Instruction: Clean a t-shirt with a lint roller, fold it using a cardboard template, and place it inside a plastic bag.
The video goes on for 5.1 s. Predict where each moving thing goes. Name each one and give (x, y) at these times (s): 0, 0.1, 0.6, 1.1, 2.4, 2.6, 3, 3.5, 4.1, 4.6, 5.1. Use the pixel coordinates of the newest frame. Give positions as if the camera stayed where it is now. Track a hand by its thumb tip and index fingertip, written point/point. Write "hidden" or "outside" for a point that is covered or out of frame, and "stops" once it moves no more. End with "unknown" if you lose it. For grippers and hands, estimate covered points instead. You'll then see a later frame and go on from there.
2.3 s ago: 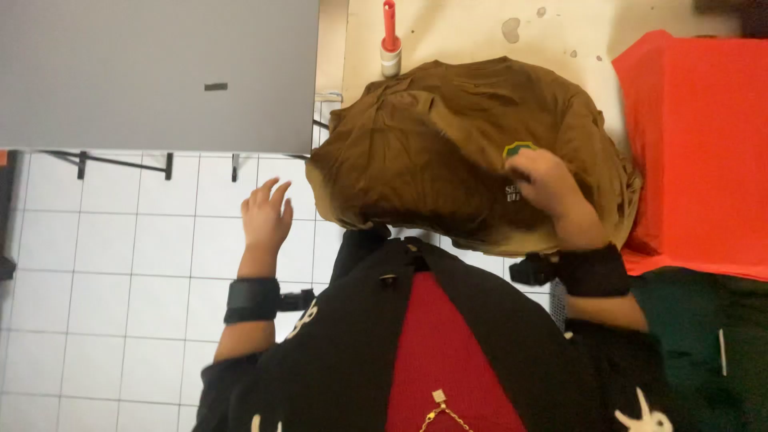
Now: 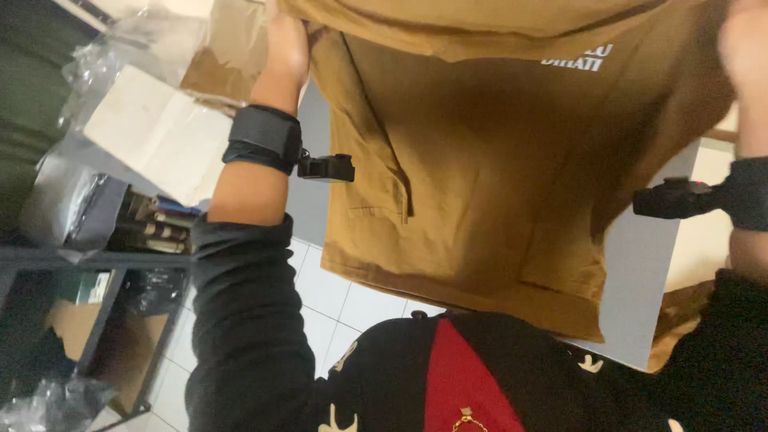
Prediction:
brown long-sleeved t-shirt: (468, 150) (477, 141) (477, 155) (487, 153) (487, 184) (495, 191) (506, 169) (494, 171) (480, 174) (483, 203) (472, 189)
lint roller with red handle: (704, 138) (704, 138) (704, 138) (704, 138) (704, 138) (704, 138) (704, 138) (704, 138) (638, 271) (563, 286) (429, 248)
left hand: (302, 10)/(305, 4) (346, 39)/(321, 11) (371, 199)/(379, 183) (303, 69)/(295, 60) (380, 188)/(378, 155) (380, 186)/(378, 170) (386, 195)/(390, 159) (358, 229)/(363, 188) (365, 228)/(363, 185) (380, 223)/(379, 180) (371, 226)/(371, 175)

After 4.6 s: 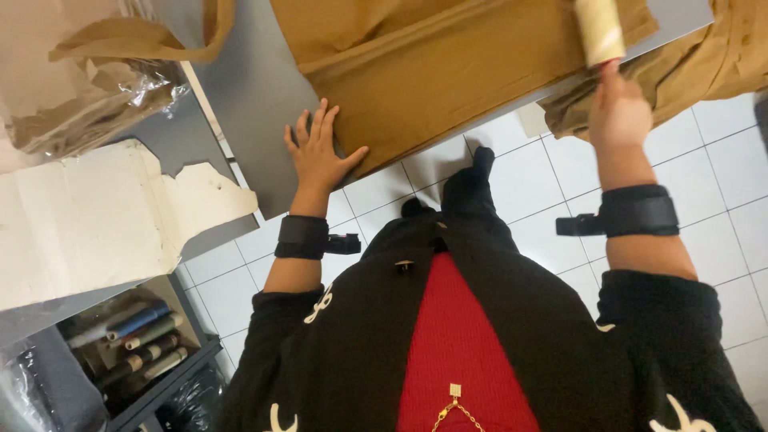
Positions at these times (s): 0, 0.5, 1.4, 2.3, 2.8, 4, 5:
brown long-sleeved t-shirt: (450, 54) (430, 44) (441, 53) (445, 40) (439, 47) (440, 20) (457, 37)
lint roller with red handle: (602, 42) (469, 79) (393, 137) (420, 102) (549, 13) (400, 117) (446, 38)
left hand: (366, 151)/(335, 109) (359, 161)/(323, 110) (363, 161)/(325, 107) (361, 153)/(340, 119) (366, 161)/(337, 112) (364, 147)/(323, 98) (367, 152)/(327, 99)
right hand: (602, 89)/(610, 62) (502, 114)/(500, 91) (444, 154)/(431, 137) (465, 127)/(458, 109) (545, 67)/(559, 35) (450, 132)/(437, 114) (470, 72)/(490, 65)

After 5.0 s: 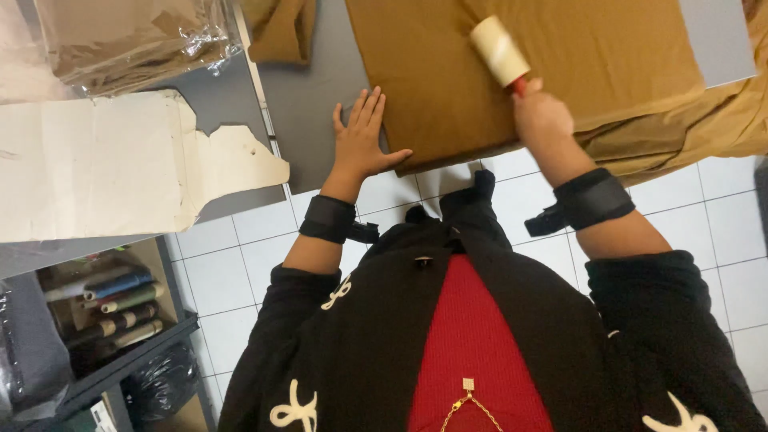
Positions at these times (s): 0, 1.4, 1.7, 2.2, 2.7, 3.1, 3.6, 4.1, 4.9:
brown long-sleeved t-shirt: (522, 60) (463, 40) (459, 35) (466, 46) (465, 67) (468, 52) (448, 72) (445, 53) (479, 52)
lint roller with red handle: (504, 60) (618, 33) (632, 41) (419, 129) (553, 36) (410, 88) (495, 14) outside outside
left hand: (408, 154)/(380, 95) (382, 195)/(359, 146) (373, 204)/(364, 178) (362, 164)/(337, 113) (365, 178)/(345, 129) (357, 185)/(345, 160) (338, 183)/(344, 173) (327, 121)/(312, 88) (341, 119)/(328, 87)
right hand: (518, 96)/(538, 94) (614, 73)/(650, 66) (621, 84)/(654, 83) (449, 146)/(465, 136) (544, 73)/(566, 76) (433, 116)/(452, 111) (498, 58)/(522, 61) (502, 1)/outside outside

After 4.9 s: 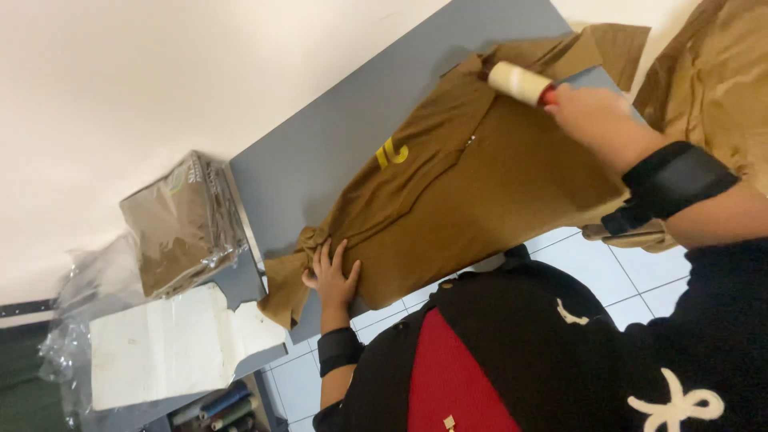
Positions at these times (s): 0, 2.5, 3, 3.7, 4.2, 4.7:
brown long-sleeved t-shirt: (456, 180) hidden hidden (458, 199) (469, 195) (445, 197)
lint roller with red handle: (526, 86) hidden hidden hidden (690, 56) (690, 56)

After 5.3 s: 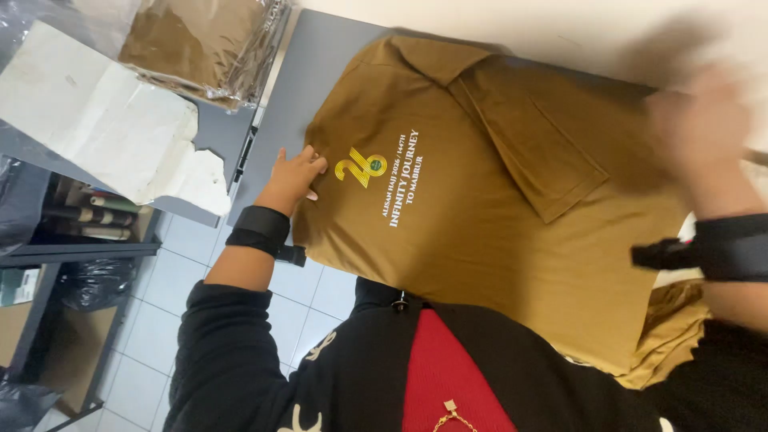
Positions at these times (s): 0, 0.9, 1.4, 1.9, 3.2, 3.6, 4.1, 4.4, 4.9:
brown long-sleeved t-shirt: (480, 192) (472, 173) (452, 190) (472, 178) (508, 245) (508, 249) (503, 249) (499, 241) (497, 223)
lint roller with red handle: (743, 245) (743, 245) (743, 245) outside (440, 276) (600, 304) (406, 251) (578, 246) (377, 215)
left hand: (309, 197)/(319, 169) (287, 179)/(301, 135) (300, 108)/(303, 83) (331, 63)/(331, 35) (350, 247)/(349, 206) (351, 250)/(350, 208) (350, 248)/(347, 204) stops
right hand: (664, 105)/(694, 92) (621, 177)/(633, 158) unknown

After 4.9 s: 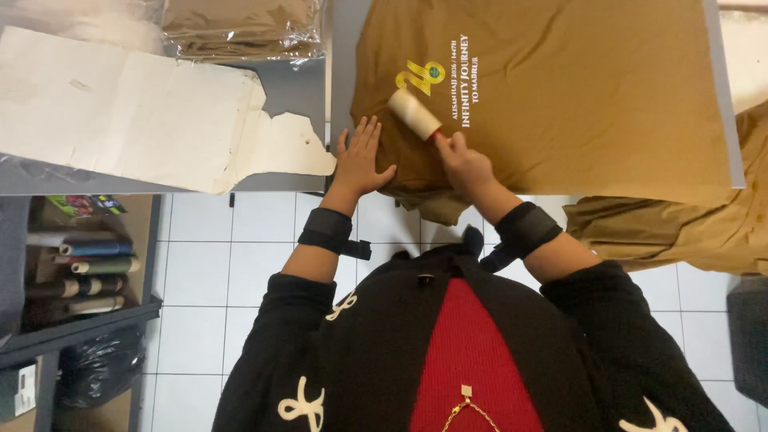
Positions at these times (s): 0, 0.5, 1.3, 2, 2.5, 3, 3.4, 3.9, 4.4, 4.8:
brown long-sleeved t-shirt: (540, 90) (540, 86) (553, 124) (552, 121) (545, 126) (571, 124) (550, 138) (532, 140) (529, 129) (529, 129)
lint roller with red handle: (419, 119) (711, 124) (767, 207) outside outside outside hidden hidden hidden hidden
left hand: (392, 168)/(376, 123) (384, 172)/(370, 127) (402, 187)/(397, 140) (410, 189)/(400, 157) (409, 195)/(398, 163) (411, 193)/(399, 161) (400, 201)/(383, 167) (388, 216)/(374, 189) (325, 220)/(289, 197) (260, 233)/(260, 211)
right hand: (456, 150)/(446, 129) (680, 153)/(708, 141) (726, 235)/(742, 231) outside outside (717, 99)/(735, 71) (675, 105)/(692, 42) (610, 141)/(611, 103) (615, 166)/(650, 143) (623, 171)/(651, 154)

